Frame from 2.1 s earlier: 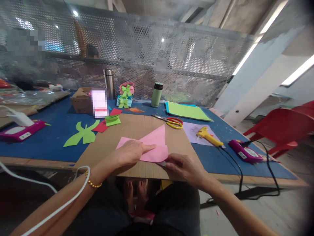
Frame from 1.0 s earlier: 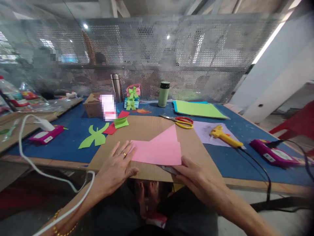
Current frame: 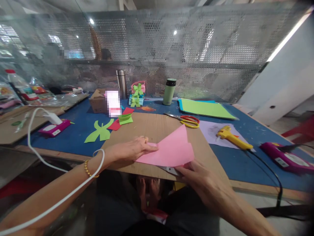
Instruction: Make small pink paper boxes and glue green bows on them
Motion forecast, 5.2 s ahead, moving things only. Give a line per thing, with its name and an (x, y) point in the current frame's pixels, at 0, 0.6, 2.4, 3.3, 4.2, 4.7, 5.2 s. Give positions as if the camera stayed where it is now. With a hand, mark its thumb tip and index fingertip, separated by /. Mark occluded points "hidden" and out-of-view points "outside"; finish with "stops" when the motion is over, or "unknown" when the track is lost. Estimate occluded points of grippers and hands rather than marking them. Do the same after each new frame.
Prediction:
square pink paper sheet: (172, 149) (170, 147) (176, 150) (155, 144) (158, 146) (156, 134) (153, 133)
flat metal knife: (168, 170) (159, 168) (188, 127) (199, 131) stops
left hand: (152, 150)/(156, 156) (153, 151)/(157, 156) (154, 159)/(157, 155) unknown
right hand: (185, 176)/(171, 170) (173, 173)/(163, 170) (190, 139)/(182, 137) (179, 137)/(171, 125) (178, 136)/(170, 131) (180, 145)/(170, 138) (167, 128)/(166, 132)

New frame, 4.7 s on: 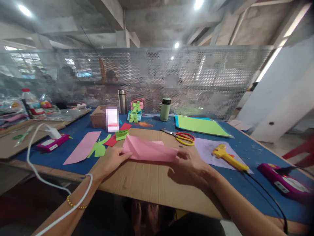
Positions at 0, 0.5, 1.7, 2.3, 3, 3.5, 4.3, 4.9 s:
left hand: (132, 154)/(128, 160) (132, 146)/(133, 148) (129, 151)/(132, 148) (130, 150)/(131, 145) (129, 150)/(129, 145) stops
right hand: (172, 164)/(162, 155) (161, 145)/(160, 149) (162, 150)/(161, 151) (163, 150)/(162, 153) (162, 149)/(161, 150) stops

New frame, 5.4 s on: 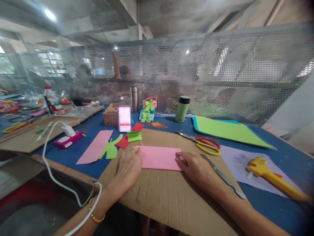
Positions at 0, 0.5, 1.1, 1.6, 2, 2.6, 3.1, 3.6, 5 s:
left hand: (140, 155)/(140, 152) (144, 156)/(150, 149) (172, 184)/(159, 157) (166, 182)/(160, 161) (166, 182)/(161, 160) (166, 182)/(160, 159) (176, 196)/(165, 165) (147, 191)/(133, 169) (166, 191)/(163, 165)
right hand: (180, 158)/(177, 157) (179, 158)/(177, 157) (178, 158)/(177, 155) (165, 194)/(161, 171) (181, 200)/(174, 176) (171, 169)/(171, 153) (172, 168)/(170, 152) (172, 167)/(171, 151) (167, 167)/(177, 172)

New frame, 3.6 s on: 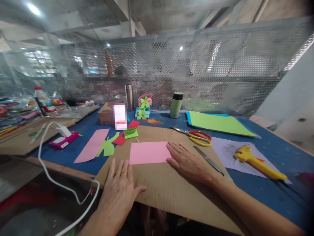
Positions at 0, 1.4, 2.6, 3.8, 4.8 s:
square pink paper sheet: (151, 152) (150, 151) (157, 151) stops
left hand: (145, 183)/(131, 164) (162, 181)/(159, 158) (160, 177)/(162, 159) (139, 159)/(134, 157) (150, 182)/(151, 161)
right hand: (168, 160)/(167, 145) (163, 160)/(172, 164) (173, 161)/(178, 165) (173, 161)/(176, 162) (182, 150)/(186, 154)

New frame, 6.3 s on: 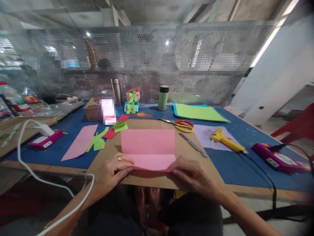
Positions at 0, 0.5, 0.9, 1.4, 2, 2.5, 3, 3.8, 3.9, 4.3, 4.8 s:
left hand: (130, 166)/(134, 169) (128, 157)/(130, 149) (128, 155)/(129, 146) (126, 153)/(128, 144) (125, 152)/(128, 145) (126, 152)/(127, 146) (126, 152)/(126, 145) (130, 158)/(128, 156) (132, 163)/(128, 155) (138, 178)/(140, 156) (142, 179)/(140, 160)
right hand: (174, 170)/(171, 172) (169, 156)/(166, 158) (169, 158)/(169, 151) (169, 157)/(170, 149) (169, 157)/(169, 149) (173, 158)/(172, 148) (172, 157)/(171, 150) (170, 159)/(168, 162) stops

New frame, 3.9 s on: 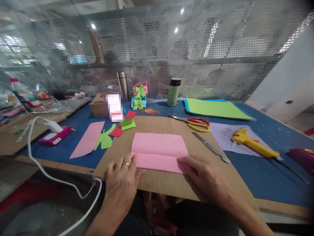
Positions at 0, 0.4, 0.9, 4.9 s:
left hand: (141, 166)/(137, 157) (148, 182)/(149, 158) (152, 183)/(149, 163) (180, 186)/(169, 171)
right hand: (183, 163)/(181, 166) (184, 164)/(181, 165) (184, 165)/(180, 165) (181, 185)/(177, 174)

